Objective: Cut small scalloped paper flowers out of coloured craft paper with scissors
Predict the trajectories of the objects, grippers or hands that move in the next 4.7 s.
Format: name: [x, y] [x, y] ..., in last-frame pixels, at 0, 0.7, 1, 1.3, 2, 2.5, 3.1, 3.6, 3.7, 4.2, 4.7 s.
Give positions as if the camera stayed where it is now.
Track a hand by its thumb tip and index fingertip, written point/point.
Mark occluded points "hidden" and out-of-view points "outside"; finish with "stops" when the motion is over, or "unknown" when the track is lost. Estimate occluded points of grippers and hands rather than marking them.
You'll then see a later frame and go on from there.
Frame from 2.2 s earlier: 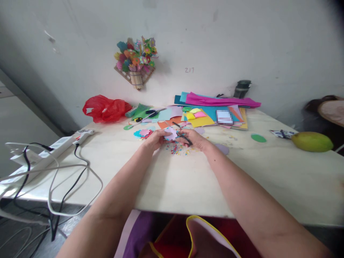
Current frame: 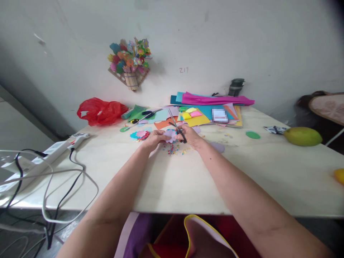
lilac scalloped paper flower: [171, 135] [163, 129] stops
left hand: [171, 139]/[169, 138] [164, 131]/[163, 130] [163, 130]/[162, 130] [164, 130]/[163, 129] stops
right hand: [174, 137]/[175, 131] [173, 136]/[177, 141] [171, 136]/[176, 142] [170, 137]/[176, 141] [170, 137]/[175, 140] [170, 139]/[175, 140] [170, 141]/[176, 141] [171, 142]/[176, 142] [171, 142]/[175, 142] [170, 142]/[175, 141] [170, 140]/[174, 139]

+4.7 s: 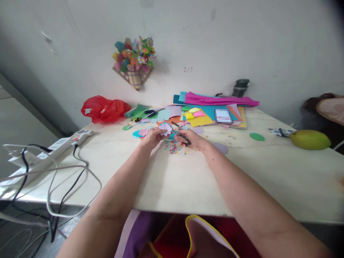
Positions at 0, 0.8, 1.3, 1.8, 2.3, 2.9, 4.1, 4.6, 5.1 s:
lilac scalloped paper flower: [166, 129] [168, 131] [169, 131] [168, 131] [168, 131] [168, 132] [173, 135] [167, 129] [166, 128]
left hand: [166, 131]/[167, 129] [169, 132]/[169, 132] [171, 133]/[172, 131] [170, 132]/[170, 131] [169, 133]/[168, 131] [169, 134]/[167, 134] [173, 137]/[172, 137] [168, 131]/[168, 130] [166, 131]/[166, 128]
right hand: [172, 139]/[177, 139] [172, 139]/[175, 137] [170, 138]/[175, 138] [170, 138]/[174, 137] [170, 139]/[174, 137] [172, 139]/[176, 136] [177, 136]/[177, 130] [173, 136]/[177, 136] [173, 138]/[177, 141]

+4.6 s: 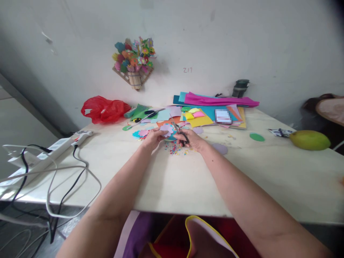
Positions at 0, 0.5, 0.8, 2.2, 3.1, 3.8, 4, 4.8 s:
right hand: [173, 137]/[177, 136] [173, 138]/[177, 141] [172, 140]/[177, 141] [172, 142]/[177, 141] [174, 145]/[177, 141] [172, 142]/[175, 140] [172, 141]/[174, 139] [170, 140]/[174, 139]

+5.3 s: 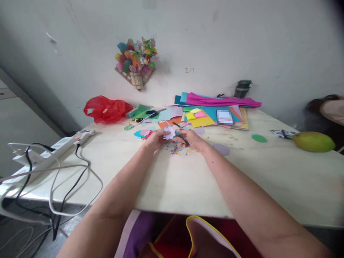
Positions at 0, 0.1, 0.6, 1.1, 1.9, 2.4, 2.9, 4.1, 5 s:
lilac scalloped paper flower: [169, 133] [169, 133] [169, 133] [168, 133] [176, 142] [173, 134] [168, 130] stops
left hand: [169, 133]/[168, 131] [169, 133]/[168, 132] [170, 133]/[169, 131] [169, 133]/[166, 133] [177, 142]/[175, 142] [175, 137]/[174, 135] [170, 132]/[169, 130] stops
right hand: [172, 141]/[175, 139] [172, 141]/[175, 139] [171, 141]/[176, 139] [173, 141]/[177, 137] [177, 137]/[178, 131] [177, 138]/[177, 130] [176, 134]/[179, 134] [175, 139]/[180, 142] [174, 141]/[180, 142]

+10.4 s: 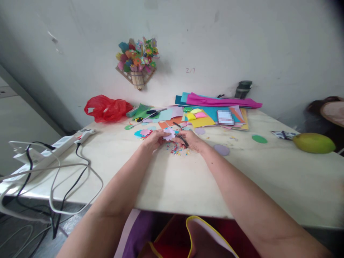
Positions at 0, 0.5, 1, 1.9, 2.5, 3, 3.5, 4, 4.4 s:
lilac scalloped paper flower: [169, 133] [169, 135] [175, 144] [170, 130] [167, 127] stops
left hand: [170, 134]/[168, 134] [172, 136]/[168, 137] [178, 145]/[177, 143] [170, 133]/[169, 132] [167, 130]/[166, 129] stops
right hand: [171, 142]/[176, 140] [173, 141]/[178, 138] [176, 138]/[177, 132] [176, 134]/[179, 133] [175, 136]/[177, 141] [173, 137]/[178, 142] stops

